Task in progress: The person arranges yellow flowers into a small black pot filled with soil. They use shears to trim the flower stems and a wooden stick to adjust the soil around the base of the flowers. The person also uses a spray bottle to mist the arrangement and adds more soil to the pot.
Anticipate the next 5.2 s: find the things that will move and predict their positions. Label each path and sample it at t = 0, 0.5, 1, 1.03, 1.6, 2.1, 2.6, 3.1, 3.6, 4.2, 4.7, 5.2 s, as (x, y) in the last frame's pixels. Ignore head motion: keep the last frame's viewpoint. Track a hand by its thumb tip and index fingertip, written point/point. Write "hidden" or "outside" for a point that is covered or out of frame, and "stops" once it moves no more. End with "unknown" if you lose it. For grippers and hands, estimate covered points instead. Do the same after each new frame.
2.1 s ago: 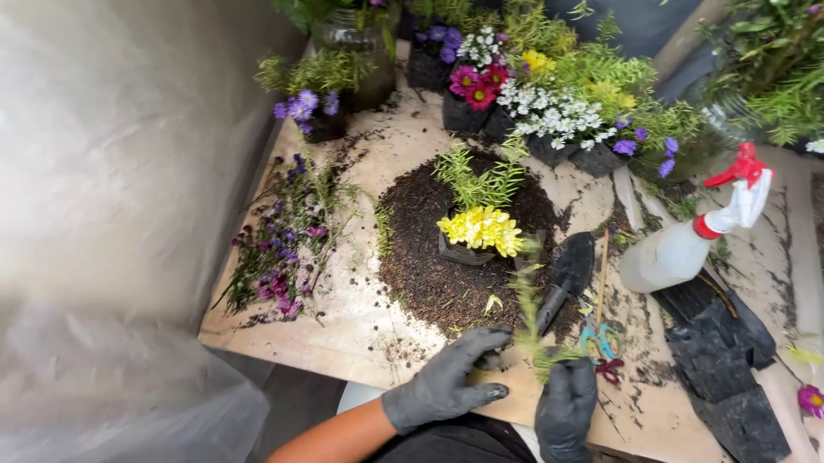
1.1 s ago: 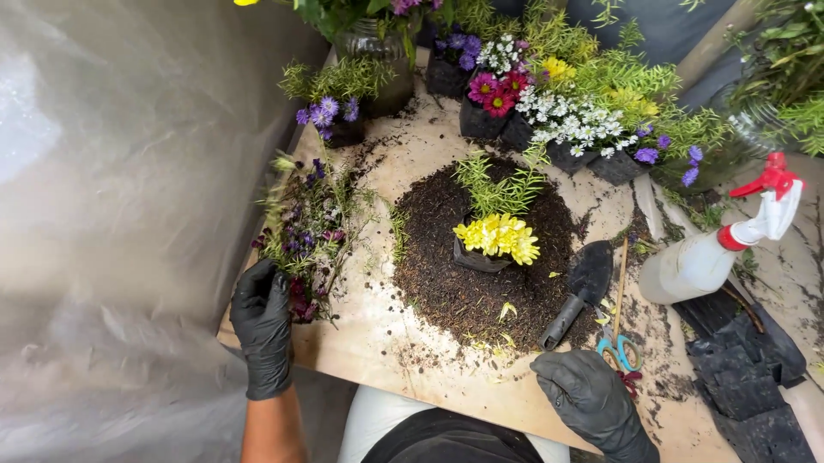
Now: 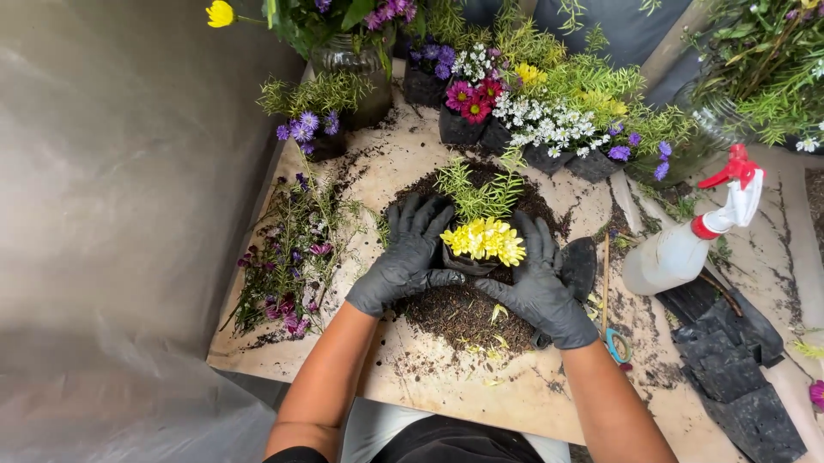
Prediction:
left hand: (463, 283)/(451, 207) (467, 279)/(460, 206) (465, 266)/(456, 208) (465, 265)/(456, 209) (460, 263)/(453, 210) (457, 263)/(439, 249) (456, 259)/(446, 255) (456, 274)/(441, 257) (459, 267)/(442, 254) (456, 256)/(452, 254) (454, 270)/(449, 246) (448, 266)/(445, 236)
right hand: (475, 282)/(518, 214) (480, 280)/(508, 226) (475, 262)/(516, 225) (475, 261)/(518, 226) (476, 284)/(512, 233) (481, 269)/(513, 246) (492, 262)/(513, 248) (494, 265)/(519, 250) (502, 252)/(527, 249) (487, 266)/(505, 259) (498, 268)/(513, 259) (498, 268)/(512, 250)

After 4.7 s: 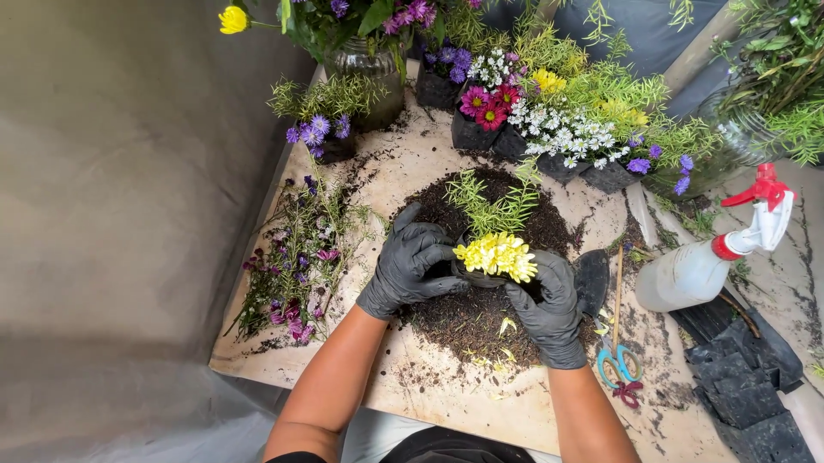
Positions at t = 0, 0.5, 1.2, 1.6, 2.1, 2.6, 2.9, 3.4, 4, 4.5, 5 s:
left hand: (466, 281)/(462, 256) (460, 276)/(458, 246) (459, 271)/(457, 242) (455, 261)/(456, 240) (445, 246)/(456, 232) (456, 271)/(457, 237) (456, 271)/(454, 244) (452, 262)/(455, 256) (461, 278)/(458, 249) (453, 268)/(456, 247) (468, 277)/(463, 242)
right hand: (511, 280)/(527, 271) (511, 280)/(526, 261) (522, 275)/(532, 255) (520, 273)/(529, 259) (564, 269)/(546, 251) (558, 328)/(532, 302) (522, 290)/(518, 283) (521, 285)/(521, 276) (514, 278)/(528, 265) (521, 283)/(527, 265) (500, 287)/(527, 254)

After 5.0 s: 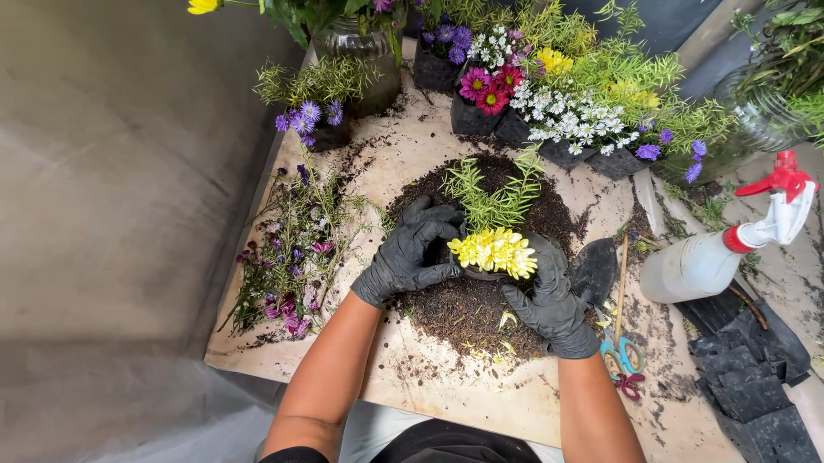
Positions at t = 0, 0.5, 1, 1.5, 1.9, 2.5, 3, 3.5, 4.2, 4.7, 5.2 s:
left hand: (466, 271)/(461, 235) (468, 275)/(459, 236) (467, 274)/(461, 235) (447, 258)/(451, 244) (450, 252)/(451, 244) (448, 254)/(448, 246) (449, 256)/(448, 246) (449, 255)/(448, 249) (461, 273)/(445, 256) stops
right hand: (500, 281)/(528, 246) (502, 288)/(524, 245) (501, 278)/(520, 231) (505, 282)/(523, 269) (514, 279)/(528, 255) (519, 277)/(527, 270) (514, 276)/(518, 269) (518, 276)/(523, 260) (528, 317)/(511, 296) (577, 338)/(526, 292) (501, 317)/(496, 297)

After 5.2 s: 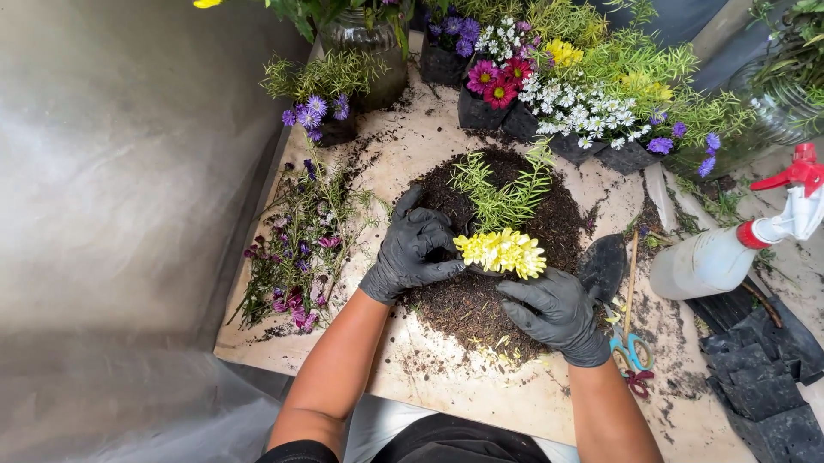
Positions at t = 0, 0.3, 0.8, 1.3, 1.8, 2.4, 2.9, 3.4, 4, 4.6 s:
left hand: (470, 265)/(453, 250) (468, 263)/(456, 251) (472, 267)/(457, 254) (455, 248)/(461, 243) (459, 253)/(463, 240) (471, 265)/(469, 239) (463, 263)/(467, 237) (475, 278)/(473, 207) (478, 276)/(475, 206) (456, 266)/(451, 201)
right hand: (508, 311)/(504, 291) (512, 296)/(502, 272) (508, 299)/(498, 271) (531, 278)/(535, 266) (530, 269)/(535, 255) (510, 277)/(530, 241) (517, 272)/(531, 249) (492, 284)/(528, 229) (490, 281)/(518, 234) (506, 266)/(528, 207)

